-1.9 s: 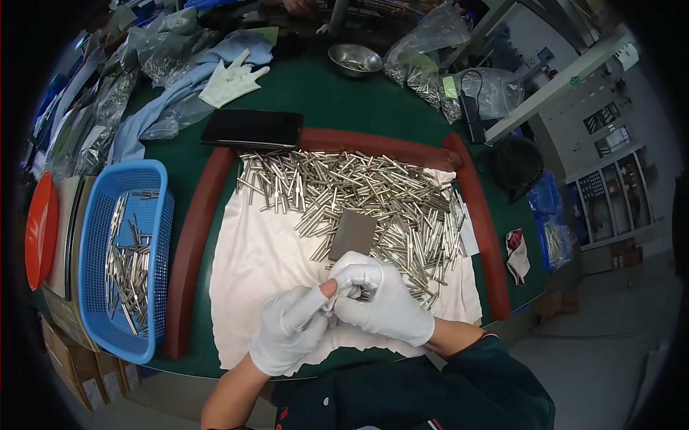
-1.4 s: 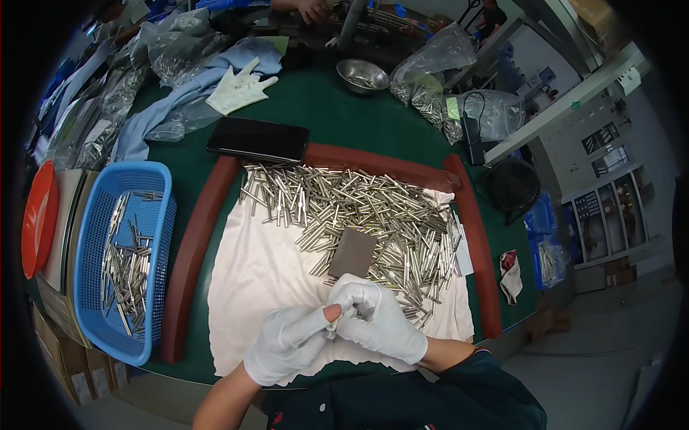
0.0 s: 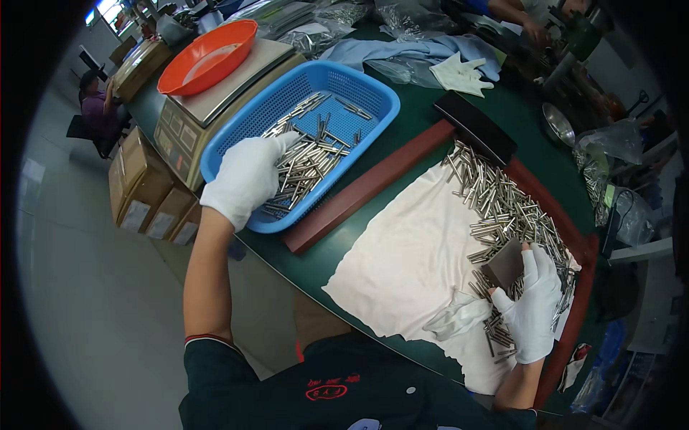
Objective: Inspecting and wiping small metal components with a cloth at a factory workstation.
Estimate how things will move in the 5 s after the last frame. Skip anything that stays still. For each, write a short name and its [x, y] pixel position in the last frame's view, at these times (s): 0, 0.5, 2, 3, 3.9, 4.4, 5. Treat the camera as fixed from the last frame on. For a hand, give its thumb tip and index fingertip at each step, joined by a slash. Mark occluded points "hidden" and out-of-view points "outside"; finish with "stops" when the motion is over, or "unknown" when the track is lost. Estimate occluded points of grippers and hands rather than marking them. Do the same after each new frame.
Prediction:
gray sanding sponge block: [506, 264] [529, 260] [555, 259] [494, 256] stops
left hand: [265, 162]/[292, 135] [354, 190]/[385, 151] [496, 245]/[496, 242] [452, 264]/[485, 223] [459, 258]/[492, 222] [462, 260]/[493, 223] [458, 262]/[485, 225]
right hand: [498, 293]/[527, 247] [516, 281]/[554, 240] [551, 273]/[573, 254] [477, 287]/[508, 243] [478, 285]/[509, 246] [473, 287]/[506, 252] [473, 287]/[507, 253]

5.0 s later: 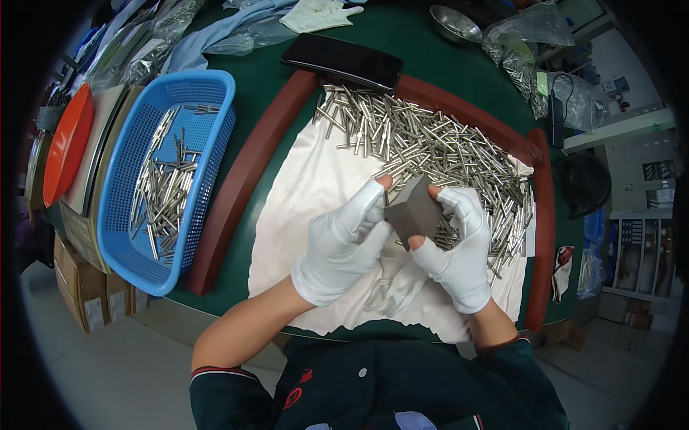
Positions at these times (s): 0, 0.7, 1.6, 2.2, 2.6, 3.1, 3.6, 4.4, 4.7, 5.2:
gray sanding sponge block: [413, 211] [420, 208] [419, 210] [419, 212] [426, 207] [412, 218] [420, 210] [410, 216] [419, 208] [432, 205]
left hand: [372, 227]/[383, 176] [386, 235]/[388, 177] [376, 232]/[399, 179] [384, 234]/[397, 178] [387, 233]/[384, 175] [379, 232]/[393, 179] [380, 232]/[396, 180] [387, 231]/[385, 174] [386, 230]/[384, 173] [386, 223]/[375, 168]
right hand: [400, 249]/[427, 195] [413, 237]/[433, 194] [413, 241]/[429, 195] [415, 239]/[431, 196] [420, 230]/[440, 190] [415, 235]/[429, 194] [414, 241]/[429, 199] [406, 237]/[427, 197] [411, 235]/[432, 195] [429, 228]/[445, 186]

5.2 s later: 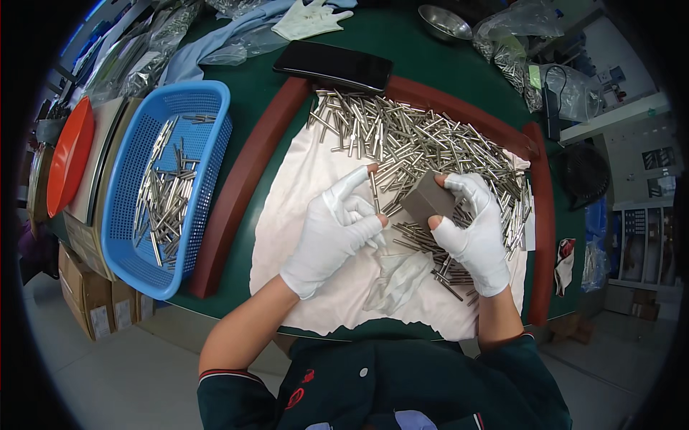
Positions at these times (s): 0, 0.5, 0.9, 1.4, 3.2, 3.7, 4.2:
gray sanding sponge block: [427, 201] [416, 256] [414, 260] [429, 272] [424, 252] [420, 259] [411, 214]
small silver metal rod: [375, 193] [389, 202] [394, 200] [381, 195] [374, 185] [371, 182] [357, 184]
left hand: [382, 221]/[369, 168] [377, 223]/[375, 201] [374, 216]/[374, 196] [354, 192]/[354, 180] [354, 177]/[359, 166] [373, 200]/[360, 154] [361, 207]/[351, 154]
right hand: [425, 224]/[440, 182] [428, 283]/[410, 189] [425, 287]/[409, 185] [478, 280]/[406, 198] [474, 244]/[394, 201] [460, 247]/[409, 207] [407, 247]/[449, 156]

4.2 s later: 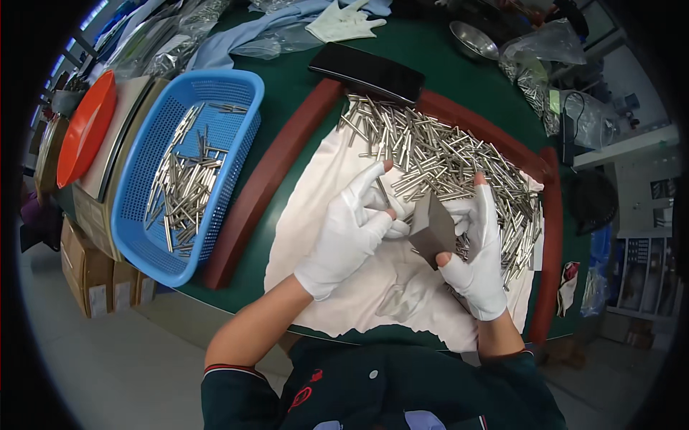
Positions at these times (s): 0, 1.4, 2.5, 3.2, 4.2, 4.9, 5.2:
gray sanding sponge block: [433, 228] [432, 225] [392, 209] [420, 217] [408, 231] [421, 221] [402, 229]
small silver metal rod: [384, 193] hidden hidden [369, 211] [380, 222] [376, 218] [377, 211]
left hand: [387, 216]/[381, 164] [389, 240]/[414, 189] [354, 235]/[371, 181] [369, 240]/[365, 185] [372, 250]/[383, 196] [373, 245]/[375, 190] [375, 245]/[374, 191]
right hand: [427, 260]/[473, 175] [420, 261]/[443, 205] [384, 248]/[406, 193] [416, 235]/[427, 194] [407, 253]/[415, 211] [412, 237]/[427, 204] [399, 248]/[412, 211]

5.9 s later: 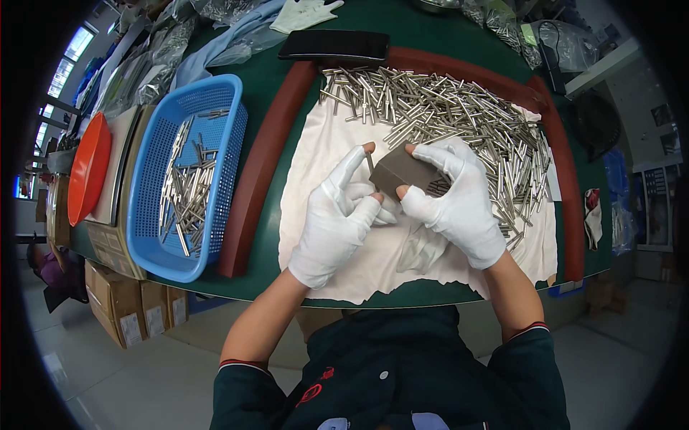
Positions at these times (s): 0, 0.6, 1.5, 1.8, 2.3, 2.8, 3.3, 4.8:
gray sanding sponge block: [402, 173] [397, 177] [404, 172] [390, 160] [388, 146] stops
small white wiping cloth: [423, 246] [423, 246] [423, 246] [423, 246] [419, 251] [390, 196] [405, 193] [434, 235]
small silver metal rod: [371, 169] [368, 168] [370, 172] [314, 149] [355, 159] [392, 174] [390, 186] [186, 188]
left hand: [373, 202]/[367, 148] [376, 198]/[362, 145] [375, 199]/[360, 146] [334, 173]/[303, 126] [361, 188]/[343, 136] [381, 209]/[384, 154] [389, 216]/[392, 160] [191, 220]/[169, 159]
right hand: [402, 199]/[409, 157] [403, 201]/[408, 157] [399, 193]/[412, 154] [391, 188]/[402, 141] [419, 257]/[423, 230] [377, 195]/[377, 196] [399, 184]/[390, 186] [417, 179]/[422, 143]

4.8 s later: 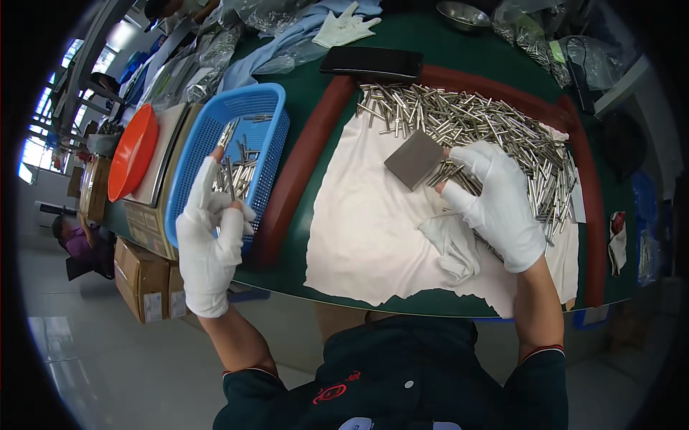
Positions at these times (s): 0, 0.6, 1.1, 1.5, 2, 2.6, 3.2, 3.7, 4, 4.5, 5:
gray sanding sponge block: [415, 159] [408, 160] [530, 120] [537, 129] [535, 128] [459, 174] [434, 229] [467, 185] [466, 183] [438, 186] [428, 190]
small silver metal rod: hidden hidden hidden hidden hidden [407, 168] [404, 162] [377, 167] [390, 161] [403, 173] [412, 175]
left hand: [231, 208]/[216, 153] [222, 190]/[214, 162] [408, 171]/[415, 161] [433, 168]/[437, 153] [435, 167]/[438, 156] [391, 149]/[396, 152] [386, 143]/[391, 150] [366, 151]/[377, 151] [389, 164]/[388, 149] [405, 196]/[398, 151] [400, 205]/[409, 152]
right hand: [443, 191]/[450, 157] [405, 174]/[412, 125] [509, 131]/[564, 104] [508, 144]/[574, 114] [508, 141]/[568, 110] [458, 205]/[473, 139] [444, 250]/[429, 186] [479, 193]/[462, 150] [473, 187]/[465, 147] [441, 215]/[451, 154] [431, 226]/[437, 166]

